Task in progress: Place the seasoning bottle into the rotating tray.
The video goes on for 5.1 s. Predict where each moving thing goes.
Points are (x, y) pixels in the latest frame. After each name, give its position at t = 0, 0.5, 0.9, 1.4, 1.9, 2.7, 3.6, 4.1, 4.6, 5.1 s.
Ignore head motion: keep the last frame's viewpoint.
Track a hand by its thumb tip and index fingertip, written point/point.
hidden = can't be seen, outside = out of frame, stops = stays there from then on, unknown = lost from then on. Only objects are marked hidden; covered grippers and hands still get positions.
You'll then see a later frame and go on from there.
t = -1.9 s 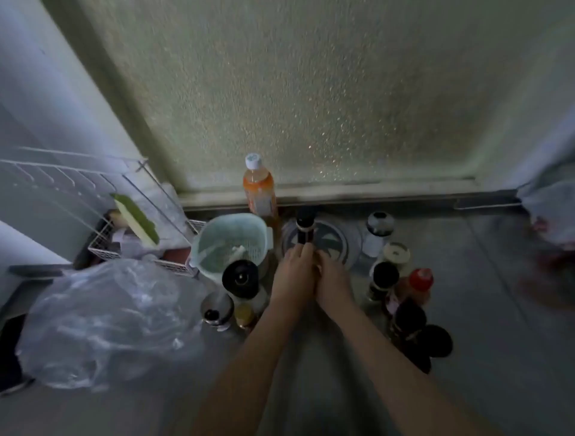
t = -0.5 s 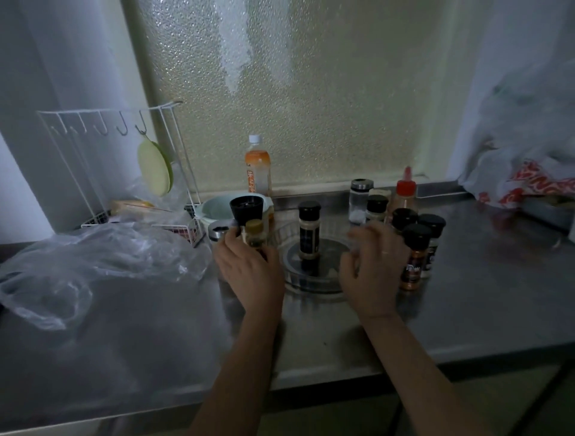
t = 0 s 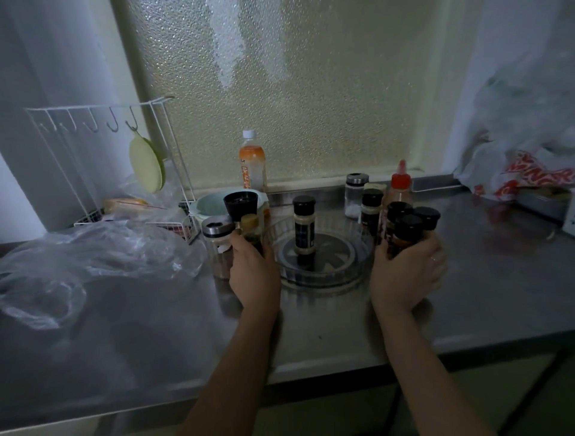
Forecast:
small yellow-capped bottle: (252, 236) (269, 229) (298, 233) (294, 237) (294, 237) (294, 237) (332, 265) (294, 240) (279, 234) (273, 229)
black-capped jar of orange spice: (404, 241) (368, 228) (336, 238) (310, 211) stops
steel-lidded shaker of brown spice: (221, 247) (221, 247) (221, 247) (219, 242) (217, 227) (280, 229) (278, 217) stops
black-capped jar of pale garlic powder: (425, 232) (425, 232) (425, 232) (424, 231) (417, 221) (350, 239) (308, 243) stops
black-capped spice jar with red and black label: (397, 218) (397, 218) (397, 218) (397, 218) (397, 218) (397, 218) (393, 225) (399, 217) (343, 234) (331, 242)
red-capped sauce squeeze bottle: (399, 195) (399, 195) (399, 195) (399, 195) (399, 195) (399, 195) (399, 195) (399, 195) (399, 195) (397, 208)
left hand: (264, 240)/(240, 237) (282, 225)/(266, 219) (308, 237)/(294, 233) (242, 251)/(206, 244) (244, 227)/(218, 230) (292, 241)/(270, 219) (333, 278)/(324, 250) (305, 245)/(291, 236) (291, 247)/(269, 220) (250, 233)/(210, 221)
right hand: (386, 242)/(429, 237) (345, 230)/(370, 212) (329, 238)/(342, 224) (413, 228)/(454, 220) (397, 219)/(424, 206) (337, 237)/(344, 225) (390, 230)/(415, 207) (384, 221)/(405, 221) (340, 239)/(338, 235) (380, 217)/(413, 204)

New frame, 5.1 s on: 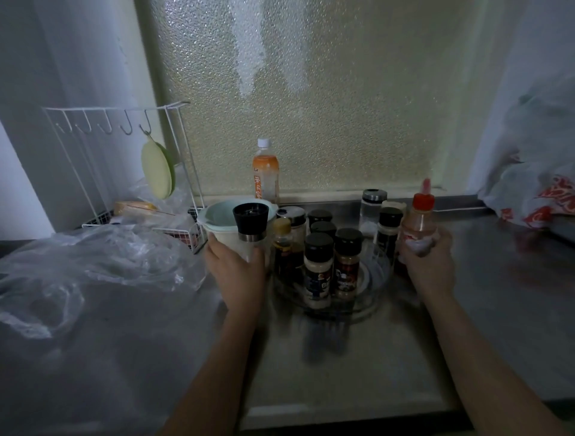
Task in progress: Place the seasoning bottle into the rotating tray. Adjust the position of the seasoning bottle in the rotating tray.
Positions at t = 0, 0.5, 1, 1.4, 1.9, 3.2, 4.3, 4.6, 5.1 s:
black-topped glass salt grinder: (252, 236) (238, 230) (280, 236) (287, 234) (296, 245) (312, 201) stops
red-capped sauce squeeze bottle: (418, 230) (379, 226) (369, 237) (369, 237) (367, 240) (303, 255) stops
black-capped jar of beige spice: (387, 233) (387, 233) (387, 233) (387, 233) (387, 233) (358, 239) stops
beige-capped salt jar: (394, 207) (394, 207) (394, 207) (394, 207) (394, 207) (394, 207) (343, 253) (336, 260) (336, 260)
steel-lidded shaker of white seasoning: (372, 211) (372, 211) (372, 211) (372, 211) (372, 211) (372, 211) (372, 211) (372, 211) (370, 200)
left hand: (258, 248)/(217, 233) (256, 236)/(234, 231) (295, 249)/(283, 233) (298, 249)/(288, 230) (296, 249)/(289, 233) (271, 254)/(275, 247) (271, 250)/(268, 247) (271, 251)/(271, 246) (276, 246)/(277, 246)
right hand: (398, 239)/(435, 227) (358, 245)/(375, 227) (354, 256)/(362, 233) (354, 256)/(361, 236) (361, 251)/(361, 233) (351, 239)/(359, 237) (328, 264)/(344, 239) (365, 229)/(373, 231) (358, 210)/(380, 201)

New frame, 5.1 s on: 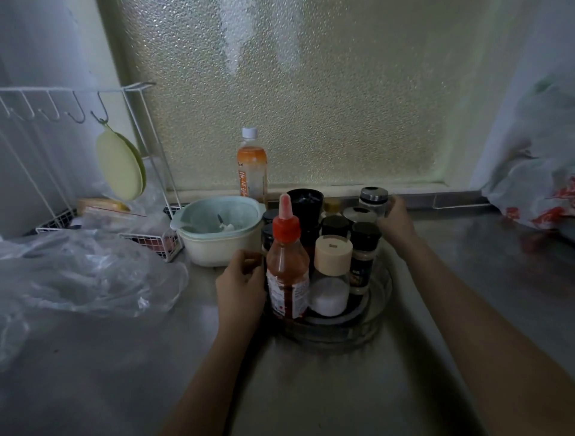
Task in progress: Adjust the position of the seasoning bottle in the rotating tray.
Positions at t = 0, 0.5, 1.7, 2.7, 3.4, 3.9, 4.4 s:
black-capped jar of beige spice: (361, 257) (361, 257) (356, 280) (433, 315) (275, 280) (267, 275) (297, 281)
beige-capped salt jar: (331, 276) (331, 276) (331, 276) (331, 276) (318, 278) (318, 281) (343, 305)
steel-lidded shaker of white seasoning: (373, 207) (403, 213) (335, 311) (387, 291) stops
left hand: (262, 258)/(263, 258) (262, 260)/(263, 262) (334, 315)/(305, 279) (358, 298)/(356, 286) (300, 283)/(286, 280) (291, 280)/(277, 276) (320, 294)/(291, 255)
right hand: (356, 212)/(380, 200) (382, 213)/(407, 204) (369, 274)/(369, 245) (424, 297)/(454, 281) (297, 239)/(301, 207) (314, 274)/(301, 242) (319, 266)/(308, 244)

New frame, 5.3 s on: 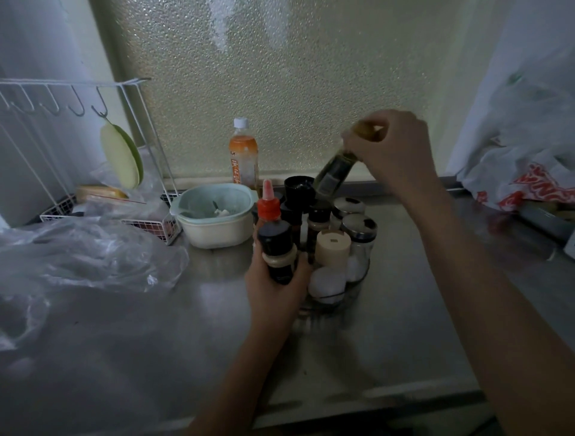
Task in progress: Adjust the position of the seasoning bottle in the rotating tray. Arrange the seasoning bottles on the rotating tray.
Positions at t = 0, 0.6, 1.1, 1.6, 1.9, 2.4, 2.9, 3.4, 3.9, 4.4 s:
black-capped jar of beige spice: (318, 225) (318, 225) (303, 220) (294, 227) stops
small yellow-capped bottle: (340, 166) (289, 227) (268, 226) (269, 227) (264, 227) (268, 233) (259, 229) (232, 240) (240, 247) (207, 251)
black-topped glass salt grinder: (300, 195) (300, 195) (300, 195) (311, 198) (331, 206) (330, 204) stops
red-capped sauce squeeze bottle: (269, 218) (269, 218) (269, 218) (269, 218) (269, 218) (269, 218) (269, 218) (269, 218) (269, 218) (261, 252)
black-capped jar of beige spice: (279, 254) (274, 268) (282, 263) (286, 263) (282, 259) (288, 269) (280, 269) (336, 190) (324, 210) hidden
left hand: (306, 256)/(290, 236) (303, 270)/(298, 263) (307, 266)/(289, 234) (309, 265)/(293, 231) (307, 264)/(290, 233) (305, 269)/(286, 239) (294, 262)/(272, 229) (255, 250)/(223, 225) (256, 252)/(241, 246) (227, 247)/(215, 247)
right hand: (343, 129)/(352, 133) (301, 161)/(315, 189) (293, 223)/(308, 205) (300, 199)/(305, 179) (322, 194)/(326, 175) (251, 199)/(250, 187) (256, 274)/(260, 246) (320, 174)/(335, 161) (296, 193)/(306, 183) (259, 208)/(269, 197)

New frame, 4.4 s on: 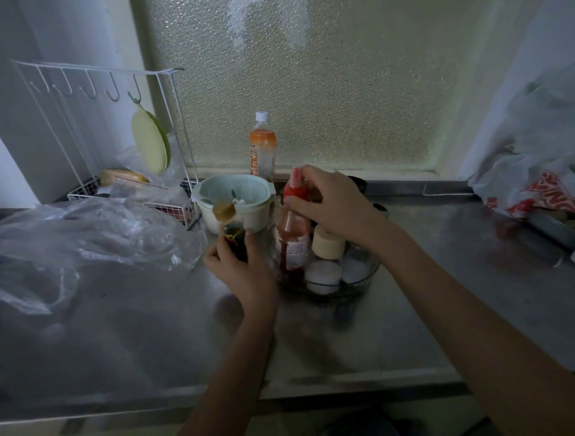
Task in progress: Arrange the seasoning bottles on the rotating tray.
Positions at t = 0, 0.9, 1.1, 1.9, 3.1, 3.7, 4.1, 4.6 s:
small yellow-capped bottle: (233, 234) (307, 249) (357, 233) (357, 233) (357, 233) (357, 233) (357, 233) (382, 241)
black-capped jar of pale garlic powder: hidden (285, 208) (285, 208) (285, 208) (299, 238) (303, 242) stops
black-capped spice jar with red and black label: (290, 215) (290, 215) (290, 215) (290, 215) (322, 243) (338, 246) (341, 244) (344, 243)
red-capped sauce squeeze bottle: (293, 232) (363, 217) stops
left hand: (248, 232)/(236, 232) (315, 256)/(302, 236) (269, 241)/(263, 223) (287, 246)/(283, 223) (309, 260)/(284, 267) (313, 263)/(286, 268) (316, 263)/(292, 268) (315, 261)/(284, 272)
right hand: (284, 196)/(292, 186) (353, 277)/(355, 285) (360, 274)/(362, 283) (369, 268)/(368, 273) (313, 265)/(338, 261) (335, 271)/(347, 272) (341, 266)/(349, 267) (375, 247)/(389, 238)

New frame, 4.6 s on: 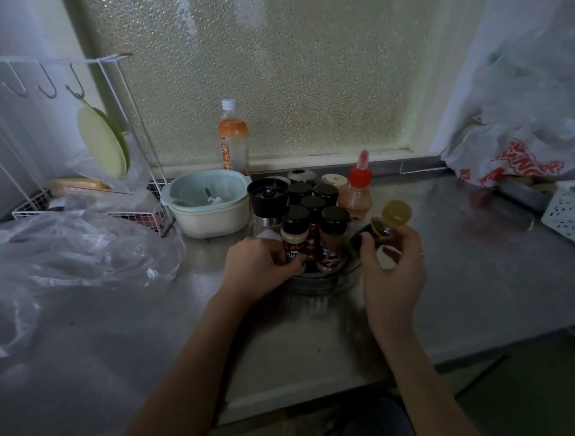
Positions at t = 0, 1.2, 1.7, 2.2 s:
clear round rotating tray: (313, 261) (313, 259) (304, 221) (294, 205)
small yellow-capped bottle: (377, 229) (318, 189) stops
black-capped jar of pale garlic powder: (295, 237) (297, 191) stops
left hand: (304, 255)/(274, 271) (296, 263)/(280, 268) (304, 233)/(294, 234) (295, 215)/(284, 218)
right hand: (367, 234)/(380, 223) (312, 285)/(327, 283) (321, 240)/(330, 235) (311, 221)/(318, 217)

